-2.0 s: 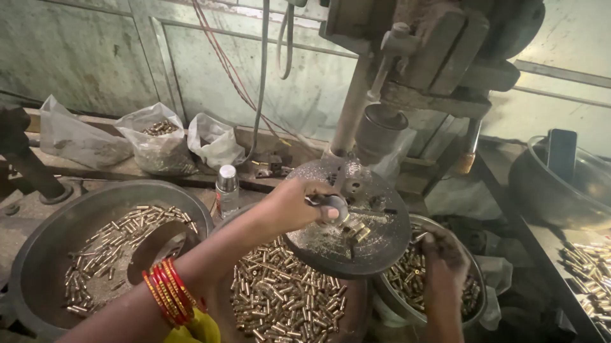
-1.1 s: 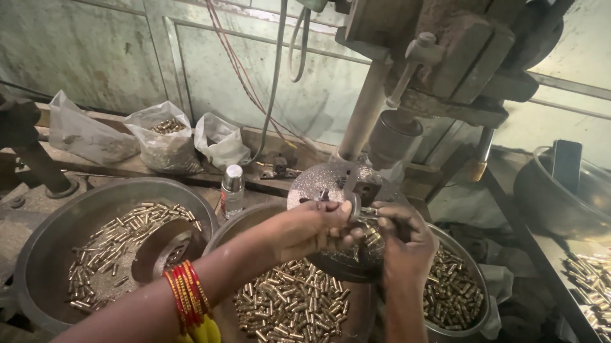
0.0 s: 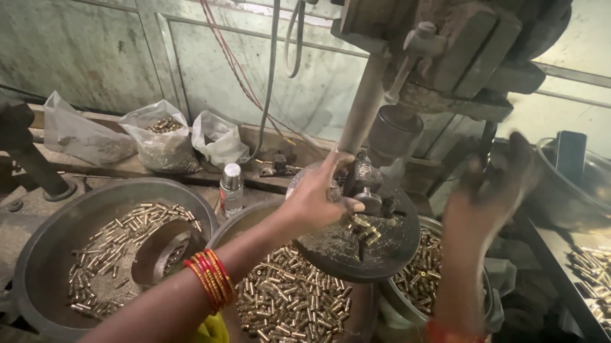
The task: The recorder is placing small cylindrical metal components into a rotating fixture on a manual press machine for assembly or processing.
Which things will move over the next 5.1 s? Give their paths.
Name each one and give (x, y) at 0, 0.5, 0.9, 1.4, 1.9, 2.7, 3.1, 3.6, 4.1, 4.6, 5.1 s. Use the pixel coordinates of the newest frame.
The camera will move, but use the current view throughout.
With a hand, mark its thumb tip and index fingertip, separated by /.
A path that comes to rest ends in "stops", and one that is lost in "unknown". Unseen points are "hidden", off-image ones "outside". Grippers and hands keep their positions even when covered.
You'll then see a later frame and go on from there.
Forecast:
round metal holding fixture: (363, 201) (363, 205) (365, 206) (369, 208) (354, 214) (350, 207) (356, 216) (364, 210) stops
press feed lever with orange tip: (487, 143) (482, 139) (478, 137) (485, 155) (485, 155) (485, 155) (485, 155) (485, 155) (482, 142) (483, 149) (483, 157)
left hand: (363, 207)/(351, 155) (358, 208)/(350, 154) (356, 206)/(342, 164) (373, 218)/(375, 198) (358, 229)/(361, 214) (347, 207)/(362, 202) (355, 223)/(365, 210) (358, 217)/(362, 203) (358, 209)/(350, 150) (358, 208)/(352, 155) (352, 215)/(362, 191)
right hand: (470, 161)/(498, 136) (454, 126)/(460, 100) (459, 142)/(472, 133) (403, 241)/(400, 236) (398, 246)/(403, 241) (378, 221)/(382, 210) (384, 217)/(378, 210) (391, 226)/(393, 210) (469, 145)/(482, 120) (452, 113)/(458, 91) (444, 199)/(445, 192)

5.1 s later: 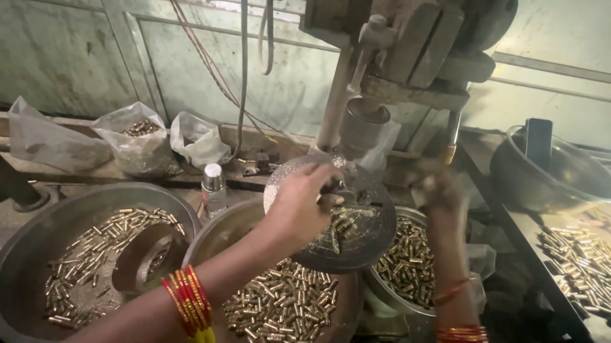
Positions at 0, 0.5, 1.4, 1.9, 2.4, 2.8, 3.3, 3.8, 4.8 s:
round metal holding fixture: (340, 194) (344, 200) (332, 195) (321, 196) (340, 193) (342, 192) (346, 193) (345, 194) (316, 197)
left hand: (330, 201)/(339, 176) (350, 209)/(352, 195) (331, 198)/(345, 188) (323, 203)/(332, 189) (328, 195)/(334, 174) (338, 195)/(323, 138) (335, 197)/(327, 151) (345, 201)/(347, 183) (319, 202)/(327, 193)
right hand: (420, 183)/(421, 176) (374, 238)/(376, 236) (364, 205)/(367, 196) (364, 201)/(366, 188) (370, 207)/(367, 197) (436, 133)/(442, 116) (418, 96)/(424, 81) (423, 208)/(418, 199) (400, 221)/(401, 209)

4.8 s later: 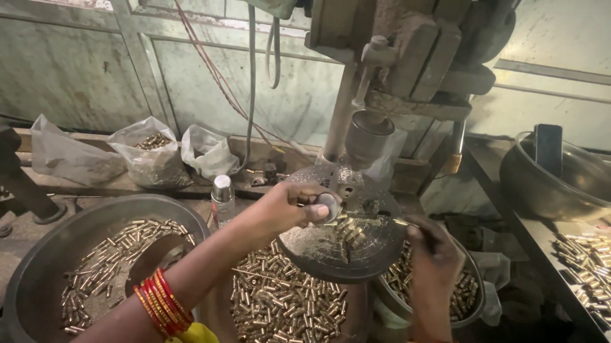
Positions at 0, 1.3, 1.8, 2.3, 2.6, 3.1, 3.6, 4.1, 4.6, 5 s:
round metal holding fixture: (326, 207) (342, 209) (352, 206) (349, 203) (350, 204) (349, 209) (356, 205) (357, 208) (349, 216) (322, 207)
left hand: (329, 212)/(336, 203) (341, 216)/(347, 192) (348, 211)/(347, 193) (350, 210)/(334, 155) (352, 212)/(336, 161) (352, 218)/(336, 163) (351, 213)/(357, 193) (361, 218)/(362, 199) (355, 229)/(358, 214) (327, 212)/(330, 201)
right hand: (409, 230)/(409, 218) (365, 241)/(357, 214) (364, 223)/(359, 204) (446, 160)/(463, 123) (427, 138)/(423, 121) (426, 121)/(423, 113) (435, 253)/(441, 243) (408, 247)/(413, 231) (401, 258)/(401, 252) (425, 229)/(432, 223)

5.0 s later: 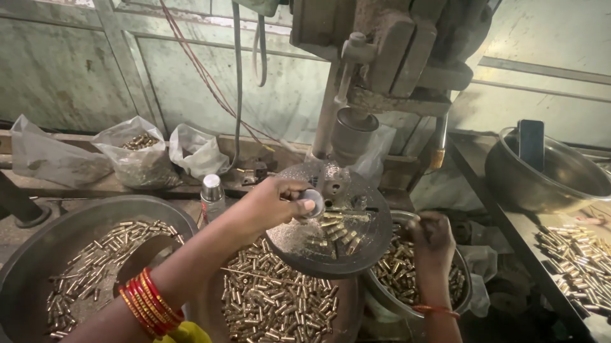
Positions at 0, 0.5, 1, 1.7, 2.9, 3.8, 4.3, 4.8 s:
round metal holding fixture: (310, 203) (328, 205) (329, 207) (339, 199) (341, 204) (332, 202) (329, 202) (312, 186)
press feed lever with orange tip: (440, 143) (440, 143) (440, 143) (431, 125) (441, 141) stops
small brass cylinder: hidden (346, 211) (335, 190) hidden hidden hidden hidden hidden
handful of brass cylinders: (340, 232) (340, 232) (340, 232) (340, 232) (340, 232) (340, 232) (340, 232) (328, 219)
left hand: (315, 207)/(319, 196) (326, 207)/(338, 201) (328, 212)/(336, 197) (334, 202)/(321, 150) (347, 210)/(347, 193) (329, 202)/(341, 195) (324, 200)/(331, 201) (315, 188)/(322, 172)
right hand: (412, 223)/(419, 217) (349, 215)/(351, 201) (363, 208)/(358, 197) (420, 126)/(427, 109) (383, 241)/(384, 242) (356, 212)/(359, 202) (353, 212)/(355, 191) (331, 233)/(327, 204)

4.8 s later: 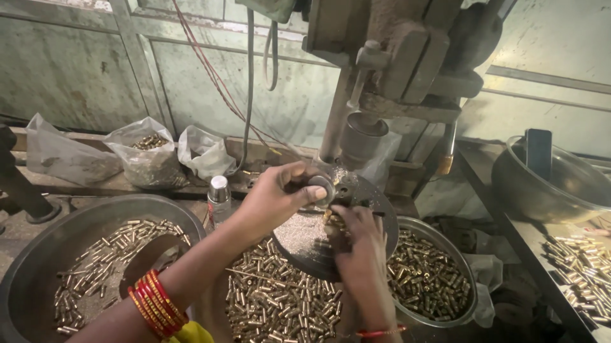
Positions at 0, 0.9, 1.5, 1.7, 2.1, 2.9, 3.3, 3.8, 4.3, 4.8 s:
round metal holding fixture: (319, 191) (327, 194) (331, 198) (333, 199) (341, 208) (343, 206) (340, 203) (340, 203) (342, 204) (344, 208)
handful of brass cylinders: (334, 224) (319, 263) (316, 273) hidden hidden hidden hidden hidden hidden hidden
left hand: (322, 193)/(328, 177) (332, 198)/(332, 176) (338, 202)/(339, 186) (339, 206)/(338, 186) (342, 217)/(346, 196) (336, 211)/(329, 190) (335, 206)/(323, 151) (337, 204)/(324, 154) (334, 208)/(336, 182) (344, 212)/(352, 206)
right hand: (336, 238)/(332, 209) (301, 258)/(309, 249) (303, 275)/(309, 260) (307, 273)/(303, 276) (280, 312)/(282, 315) (276, 327)/(279, 319) (429, 153)/(436, 129) (411, 116)/(417, 96) (409, 213)/(409, 204) (373, 252)/(376, 238)

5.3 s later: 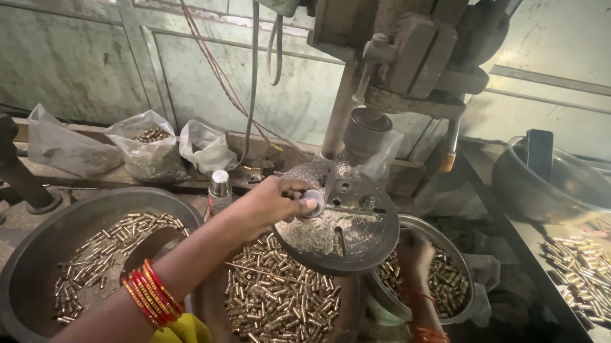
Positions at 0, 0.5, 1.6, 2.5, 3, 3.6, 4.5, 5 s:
round metal holding fixture: (311, 203) (330, 199) (335, 203) (337, 204) (346, 198) (347, 196) (352, 202) (327, 211)
small brass cylinder: hidden (359, 208) (356, 207) (343, 188) hidden hidden hidden hidden
left hand: (312, 206)/(312, 190) (329, 199)/(340, 193) (335, 208)/(349, 195) (333, 206)/(341, 193) (335, 200)/(335, 145) (344, 201)/(338, 148) (347, 207)/(356, 187) (333, 218)/(336, 201)
right hand: (399, 239)/(399, 232) (370, 214)/(372, 205) (369, 205)/(365, 202) (371, 214)/(369, 204) (392, 204)/(403, 191) (423, 121)/(422, 102) (374, 256)/(377, 239) (406, 236)/(404, 231)

